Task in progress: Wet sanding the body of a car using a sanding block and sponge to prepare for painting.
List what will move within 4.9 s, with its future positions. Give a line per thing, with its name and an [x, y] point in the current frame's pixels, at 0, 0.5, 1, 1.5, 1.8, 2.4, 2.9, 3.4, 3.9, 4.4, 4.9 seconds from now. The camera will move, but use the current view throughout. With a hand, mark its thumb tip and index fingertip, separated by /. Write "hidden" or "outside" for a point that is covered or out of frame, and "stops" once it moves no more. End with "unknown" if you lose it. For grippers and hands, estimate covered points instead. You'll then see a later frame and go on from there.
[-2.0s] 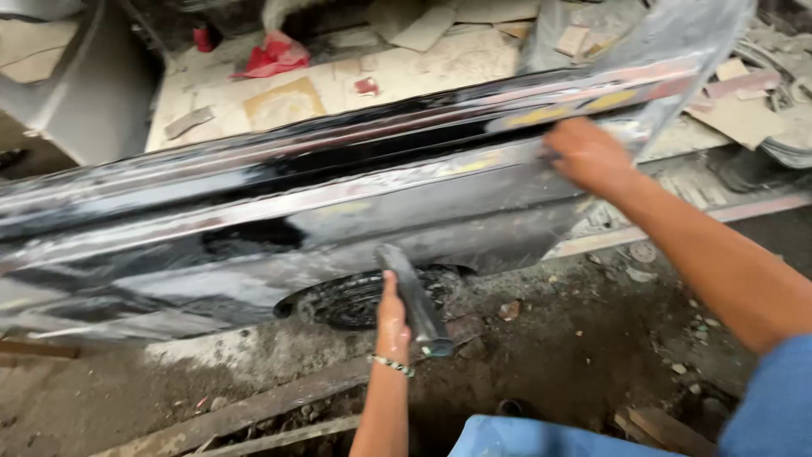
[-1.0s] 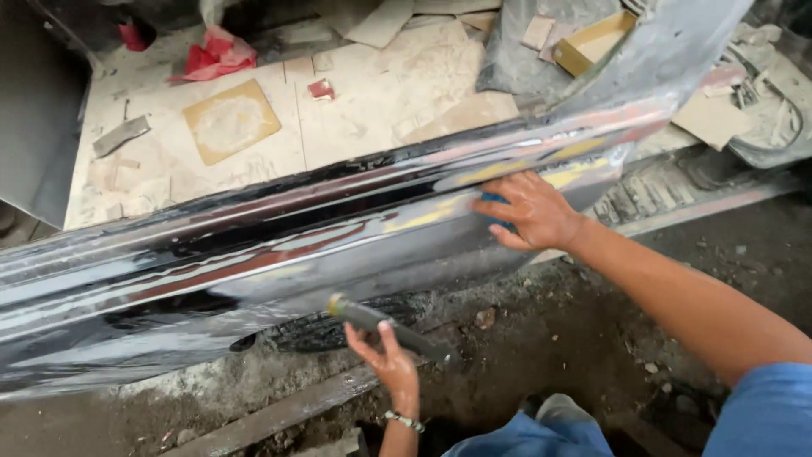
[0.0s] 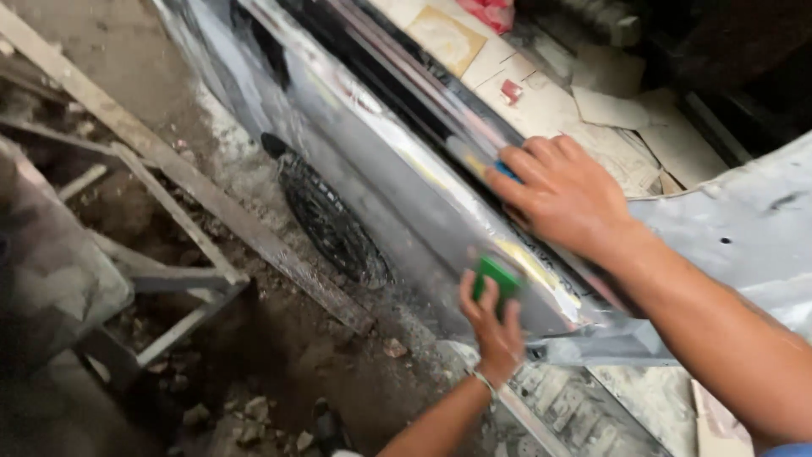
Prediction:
green sanding block: [496, 284] [405, 207] [414, 216] [418, 234] [427, 251] [467, 275] [493, 293] [449, 260] [457, 264] [452, 261] [441, 246]
blue sponge: [506, 171] [494, 179] [492, 210] [498, 213] [499, 216] [506, 210] hidden hidden hidden hidden hidden
left hand: [512, 302]/[489, 277] [425, 215]/[395, 201] [439, 227]/[408, 218] [428, 222]/[408, 222] [431, 232]/[408, 230] [479, 266]/[453, 260] [499, 280]/[473, 274] [444, 231]/[423, 232] [453, 234]/[429, 231] [454, 237]/[428, 235] [439, 217]/[414, 219]
right hand: [515, 204]/[492, 173] [496, 212]/[485, 189] [487, 231]/[488, 216] [489, 231]/[495, 213] [494, 234]/[497, 215] [503, 226]/[509, 210] [512, 227]/[513, 209] [508, 229]/[512, 213] [509, 223]/[512, 206] stops

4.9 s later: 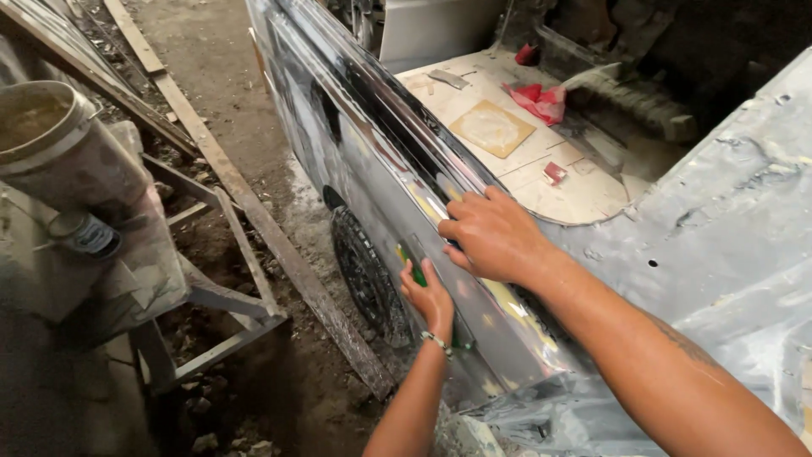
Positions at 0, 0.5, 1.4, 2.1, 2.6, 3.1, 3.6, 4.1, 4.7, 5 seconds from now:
green sanding block: [429, 289] [445, 308] [469, 338] [447, 317] [472, 348] [451, 323] [468, 340] [454, 330] [446, 317] [452, 320]
left hand: [427, 262]/[409, 263] [447, 283]/[427, 280] [468, 309]/[444, 304] [453, 295]/[431, 292] [482, 343]/[458, 325] [477, 319]/[436, 306] [471, 326]/[448, 312] [471, 314]/[448, 306] [457, 295]/[438, 298] [471, 310]/[450, 305]
right hand: [450, 255]/[455, 241] [449, 255]/[452, 237] [445, 251]/[447, 235] [441, 249]/[444, 231] [441, 243]/[443, 228] [434, 246]/[439, 232] [432, 249]/[439, 233] [435, 244]/[441, 229] [440, 244]/[444, 228] [443, 242]/[447, 228]

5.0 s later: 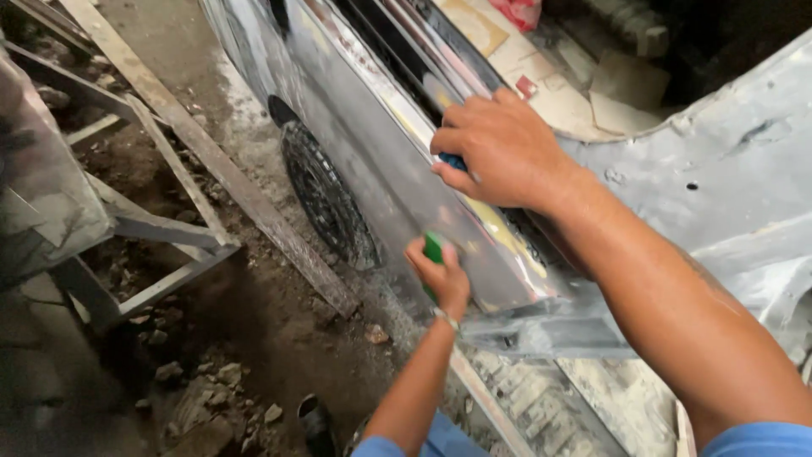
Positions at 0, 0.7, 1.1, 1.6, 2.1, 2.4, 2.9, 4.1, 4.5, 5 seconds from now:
green sanding block: [434, 260] [457, 291] [448, 259] [441, 232] [488, 287] [455, 250] [431, 230] [362, 161] [355, 169] [356, 184]
blue sponge: [452, 160] [444, 163] [443, 160] [441, 154] [445, 161] [441, 160] [444, 160] [430, 154] [429, 153] [421, 151]
left hand: [455, 250]/[430, 244] [476, 284]/[448, 270] [466, 244]/[442, 240] [460, 209]/[433, 213] [519, 271]/[481, 254] [478, 231]/[446, 227] [452, 204]/[426, 199] [376, 122]/[357, 134] [365, 124]/[350, 136] [358, 144]/[347, 156]
right hand: [441, 176]/[446, 158] [433, 179]/[444, 161] [432, 177]/[440, 159] [433, 172]/[440, 153] [438, 178]/[446, 160] [432, 176]/[444, 158] [434, 174]/[436, 154] [408, 152]/[410, 141] [406, 150]/[409, 142] [402, 151]/[403, 141]

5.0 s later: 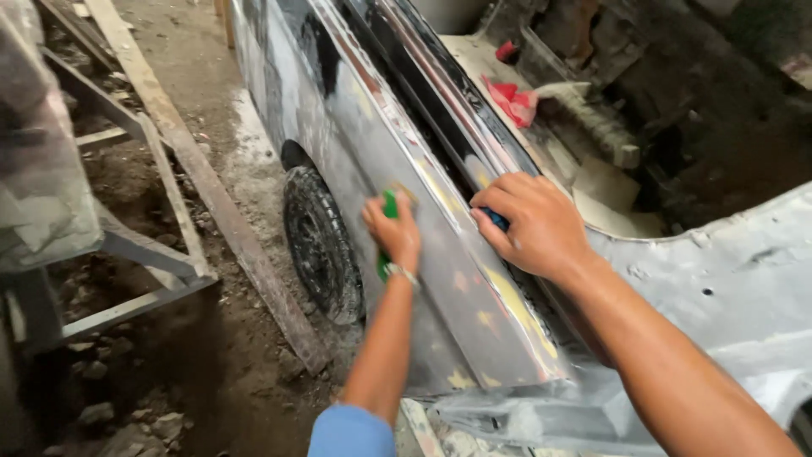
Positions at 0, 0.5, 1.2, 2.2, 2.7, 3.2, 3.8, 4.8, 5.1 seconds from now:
green sanding block: [391, 231] [410, 268] [396, 245] [418, 281] [423, 302] [444, 325] [420, 286] [476, 376] [449, 322]
left hand: [401, 195]/[387, 204] [426, 238]/[405, 237] [411, 223]/[395, 227] [435, 257]/[407, 251] [436, 272]/[415, 267] [463, 311]/[435, 297] [434, 264]/[416, 264] [489, 346]/[467, 336] [464, 295]/[446, 297]
right hand: [476, 216]/[479, 208] [479, 211]/[481, 203] [475, 207]/[478, 200] [478, 209]/[481, 200] [473, 204]/[477, 197] [479, 204]/[481, 194] [480, 211]/[481, 202] [485, 225]/[490, 220] [489, 230]/[492, 223]

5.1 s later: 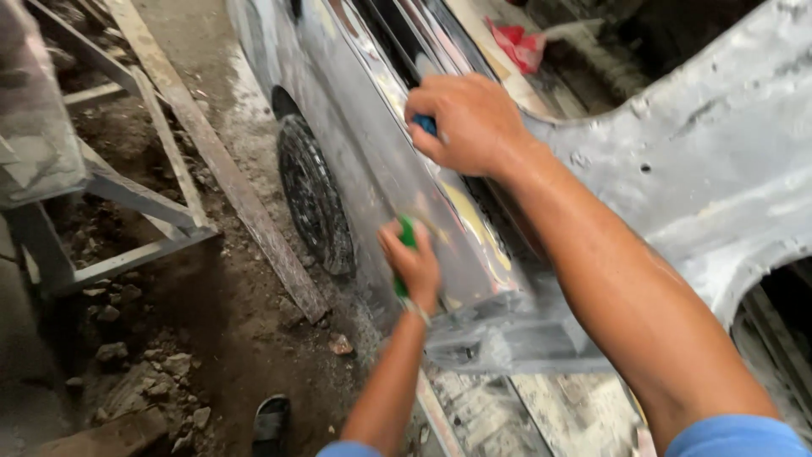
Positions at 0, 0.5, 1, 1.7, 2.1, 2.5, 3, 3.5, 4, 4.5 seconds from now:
green sanding block: [406, 253] [434, 284] [438, 288] [434, 277] [448, 293] [447, 299] [429, 245] [445, 290] [438, 257] [444, 269]
left hand: [421, 225]/[405, 229] [459, 264]/[433, 253] [473, 264]/[440, 250] [476, 243]/[441, 234] [489, 266]/[451, 253] [493, 266]/[453, 252] [480, 219]/[440, 209] [495, 263]/[455, 246] [486, 220]/[448, 215] [494, 242]/[453, 229]

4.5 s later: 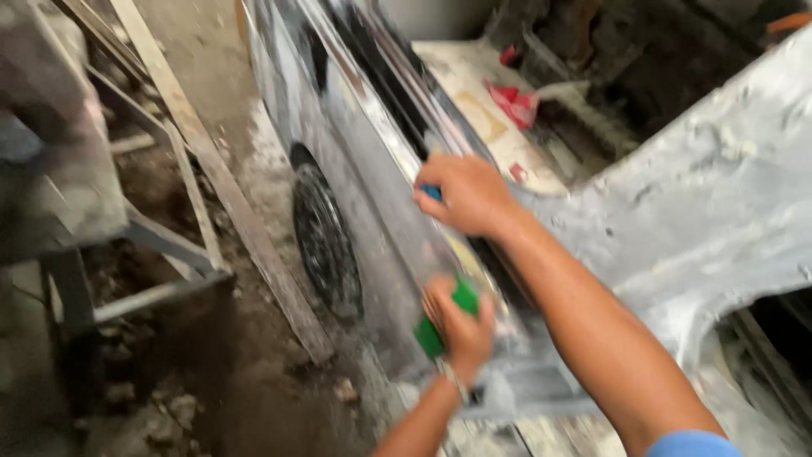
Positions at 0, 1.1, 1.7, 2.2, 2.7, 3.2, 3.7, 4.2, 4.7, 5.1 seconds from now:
green sanding block: [445, 317] [433, 281] [456, 329] [439, 315] [422, 295] [435, 334] [439, 335] [442, 313] [426, 329] [425, 323]
blue sponge: [431, 192] [431, 184] [432, 184] [430, 183] [428, 182] [424, 181] [429, 180] [428, 170] [429, 173] [432, 181]
left hand: [489, 294]/[452, 281] [462, 255]/[434, 252] [491, 304]/[457, 288] [476, 297]/[446, 279] [448, 276]/[424, 273] [471, 338]/[440, 315] [469, 323]/[438, 305] [493, 325]/[455, 295] [468, 326]/[434, 306] [455, 305]/[427, 293]
right hand: [418, 199]/[424, 192] [417, 192]/[422, 186] [415, 190]/[421, 185] [411, 188]/[420, 183] [410, 186]/[416, 181] [407, 187]/[415, 182] [410, 186]/[419, 181] [409, 175]/[417, 170] [411, 179]/[420, 174] [419, 193]/[425, 185]

